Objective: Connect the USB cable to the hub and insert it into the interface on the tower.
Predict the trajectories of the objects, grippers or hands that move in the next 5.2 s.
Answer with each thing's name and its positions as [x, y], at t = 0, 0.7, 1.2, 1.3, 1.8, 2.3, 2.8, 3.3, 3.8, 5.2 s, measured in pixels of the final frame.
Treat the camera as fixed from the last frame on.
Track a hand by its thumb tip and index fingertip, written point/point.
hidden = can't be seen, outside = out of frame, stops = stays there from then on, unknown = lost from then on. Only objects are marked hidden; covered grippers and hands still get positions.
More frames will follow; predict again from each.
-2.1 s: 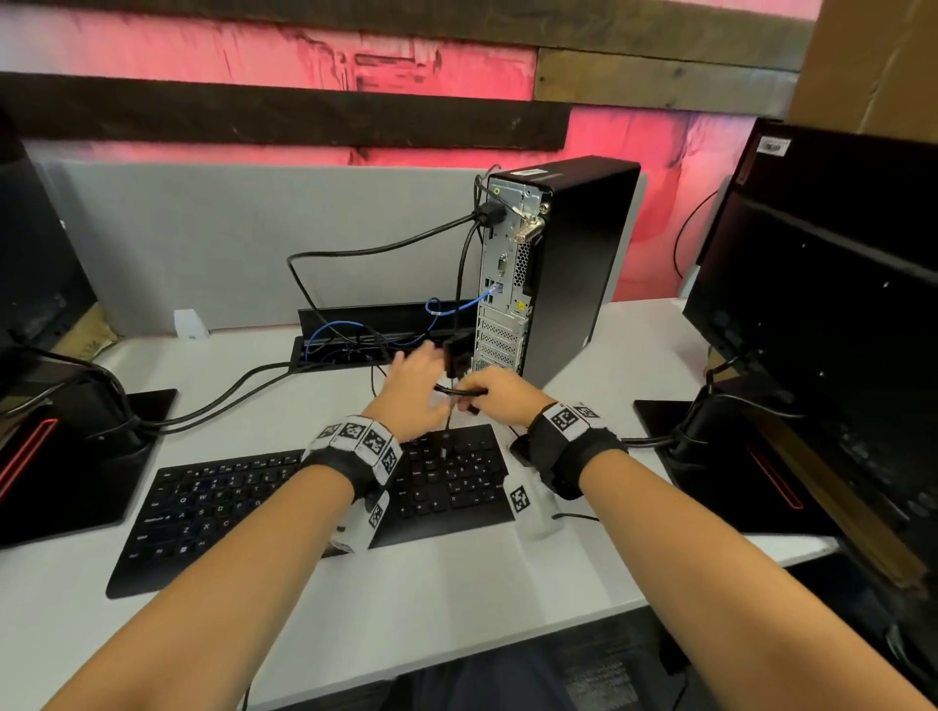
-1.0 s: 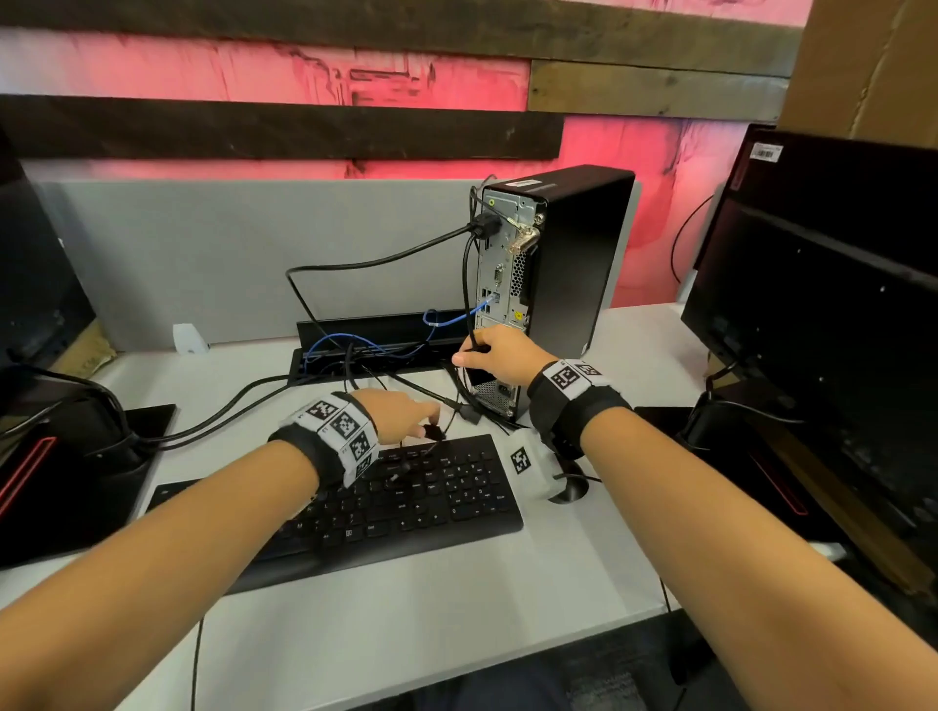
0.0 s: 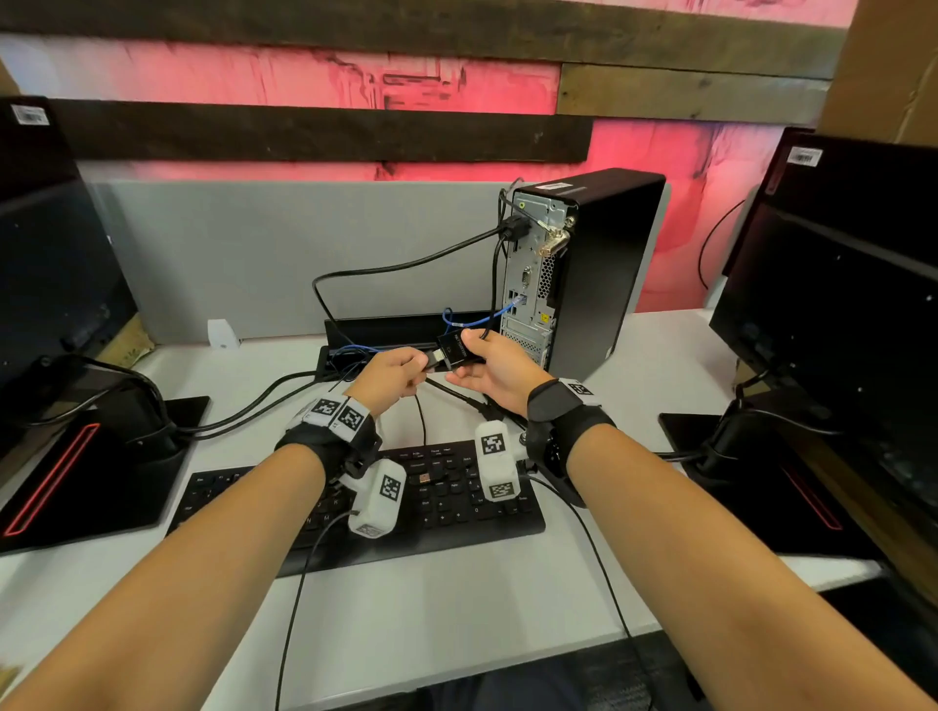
thin black mouse USB cable: hidden hidden hidden hidden hidden hidden [493, 414] [524, 359] [547, 283] [505, 296]
left hand: [423, 355]/[434, 370] [425, 355]/[438, 369] [429, 353]/[437, 371] [431, 354]/[439, 370] [439, 361]/[446, 374] [379, 433]/[371, 441] [428, 450]/[407, 448] [526, 364]/[494, 335] [550, 284]/[544, 285] [487, 293]/[492, 286]
right hand: [464, 336]/[455, 340] [463, 338]/[454, 332] [462, 340]/[455, 334] [461, 341]/[454, 335] [457, 345]/[455, 342] [472, 432]/[478, 438] [506, 401]/[486, 385] [533, 350]/[517, 351] [528, 361]/[525, 373] [562, 197]/[556, 193]

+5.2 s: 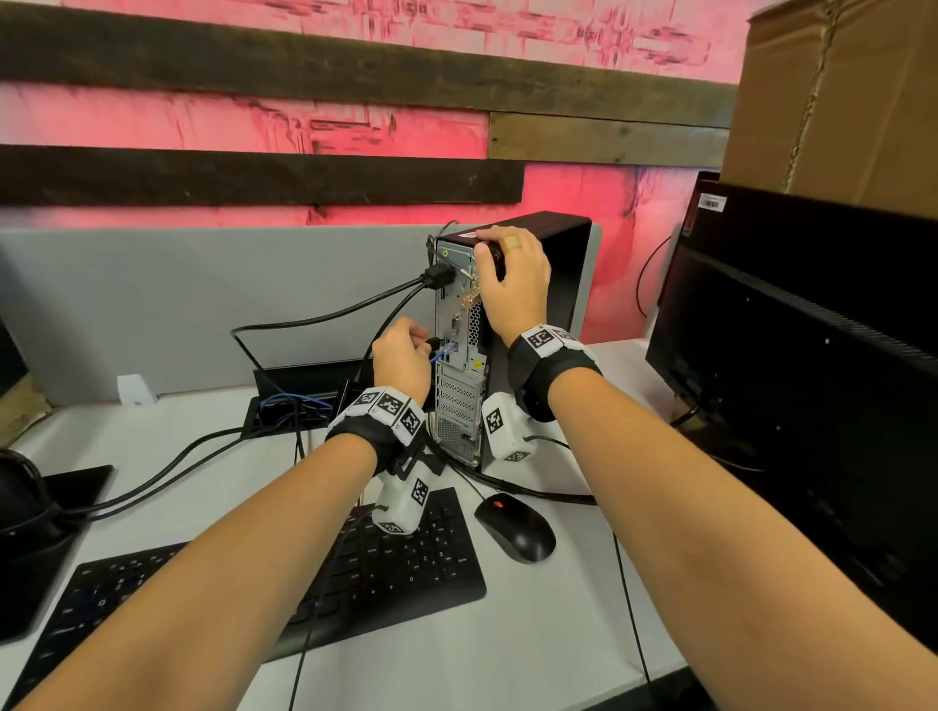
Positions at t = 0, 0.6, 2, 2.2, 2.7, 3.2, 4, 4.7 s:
thin black keyboard USB cable: hidden hidden hidden hidden hidden hidden [261, 426] [402, 409]
left hand: [417, 341]/[422, 333] [426, 339]/[425, 324] [370, 494]/[370, 474] [363, 483]/[375, 480] [317, 467]/[306, 461] [306, 442]/[294, 411] [302, 446]/[288, 445] [407, 415]/[416, 397]
right hand: [483, 246]/[479, 241] [486, 246]/[481, 242] [488, 272]/[491, 243] stops

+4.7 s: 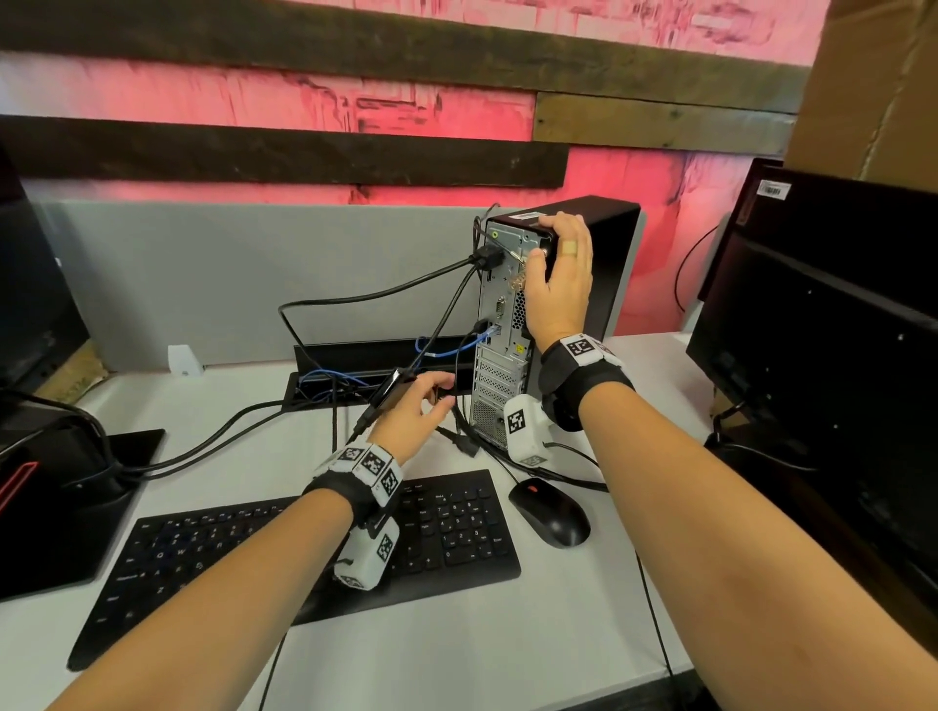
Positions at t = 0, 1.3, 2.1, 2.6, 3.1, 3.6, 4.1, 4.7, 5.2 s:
thin black keyboard USB cable: [443, 388] [461, 333] [471, 334] [469, 335] [469, 334] [470, 334] [472, 334] [477, 328] [479, 328]
left hand: [448, 395]/[456, 377] [457, 325]/[459, 323] [468, 331]/[466, 330] [468, 333]/[464, 333] [468, 331]/[462, 334] [466, 329]/[462, 334] [472, 333]/[466, 335] [474, 325]/[473, 330] [471, 324]/[479, 322]

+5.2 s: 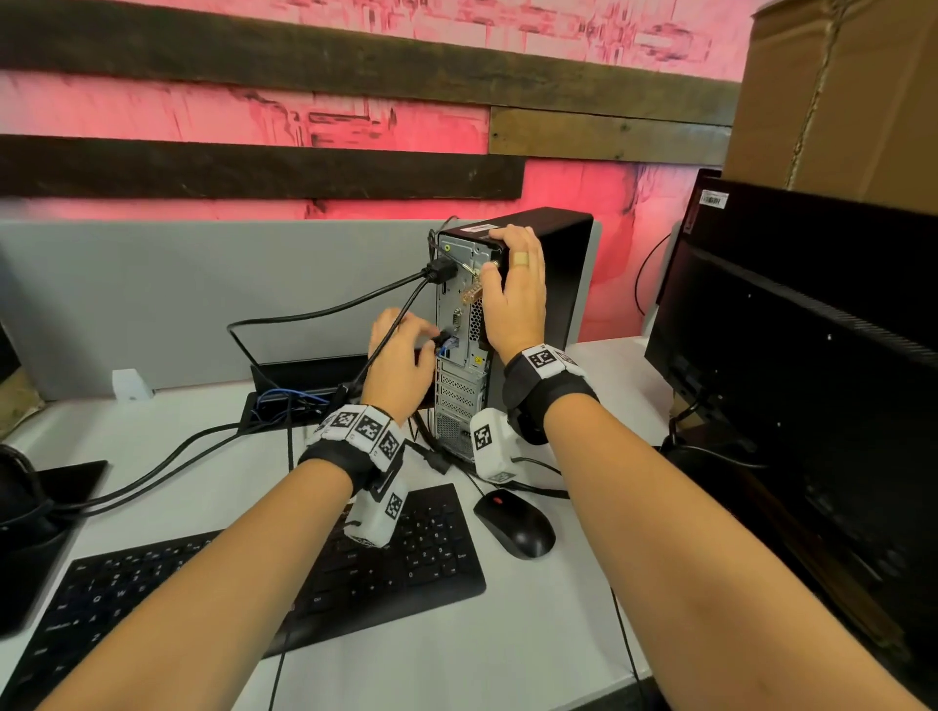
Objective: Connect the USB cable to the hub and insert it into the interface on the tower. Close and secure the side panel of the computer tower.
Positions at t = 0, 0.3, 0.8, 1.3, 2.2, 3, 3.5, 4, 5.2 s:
black power cord: [437, 460] [437, 460] [437, 460] [437, 460] [436, 462] [446, 428] [453, 445] [448, 437] [455, 438]
left hand: [427, 338]/[435, 335] [384, 434]/[407, 445] [367, 447]/[385, 446] [410, 369]/[428, 373] [375, 418]/[380, 409] [430, 433]/[430, 423] [436, 446]/[437, 426] [433, 443]/[434, 430] [435, 440]/[425, 429]
right hand: [491, 269]/[490, 238] [495, 274]/[491, 240] [497, 279]/[489, 240] [491, 277]/[500, 240] [470, 373]/[501, 370] [510, 395]/[511, 396] [512, 407]/[513, 401] [512, 410]/[510, 405] [518, 412]/[513, 410]

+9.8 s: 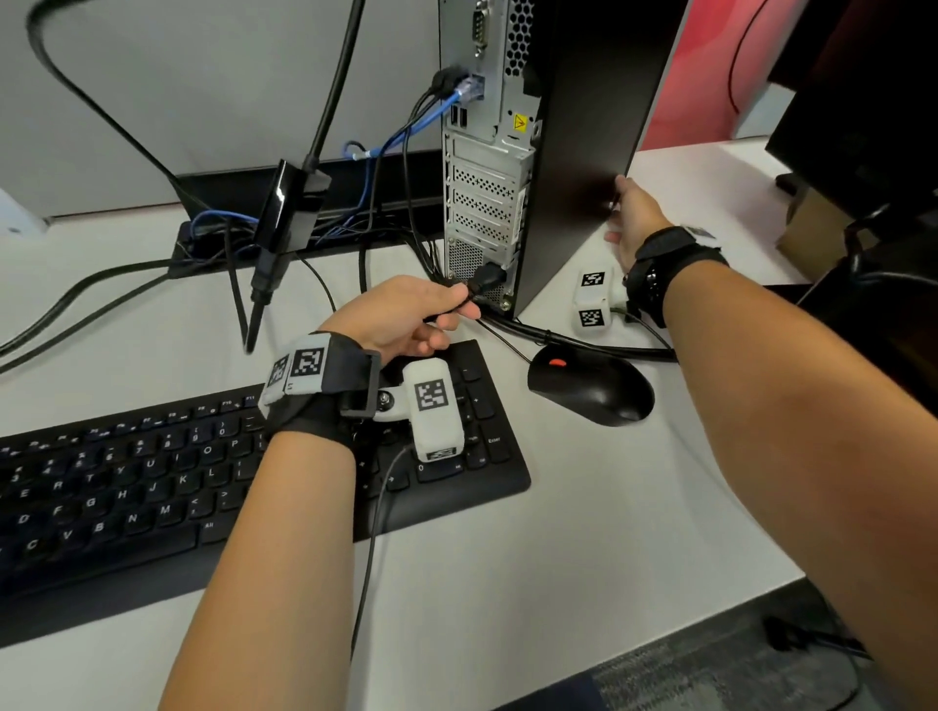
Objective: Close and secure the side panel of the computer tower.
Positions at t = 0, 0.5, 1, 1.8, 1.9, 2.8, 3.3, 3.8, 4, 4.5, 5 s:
left hand: [467, 287]/[480, 316] [469, 283]/[463, 316] [473, 280]/[471, 310] [466, 281]/[467, 312] [465, 278]/[466, 309] [455, 301]/[416, 330] [452, 300]/[410, 323] [453, 298]/[411, 322] [452, 295]/[411, 319] [447, 293]/[449, 318] [430, 307]/[438, 317]
right hand: [614, 179]/[601, 182] [615, 176]/[601, 176] [615, 178]/[597, 178] [623, 198]/[623, 200] [624, 200]/[621, 200] [625, 211]/[617, 189] [622, 206]/[610, 190] [626, 201]/[617, 187] [627, 200]/[611, 192] [641, 213]/[629, 204] [650, 200]/[634, 188]

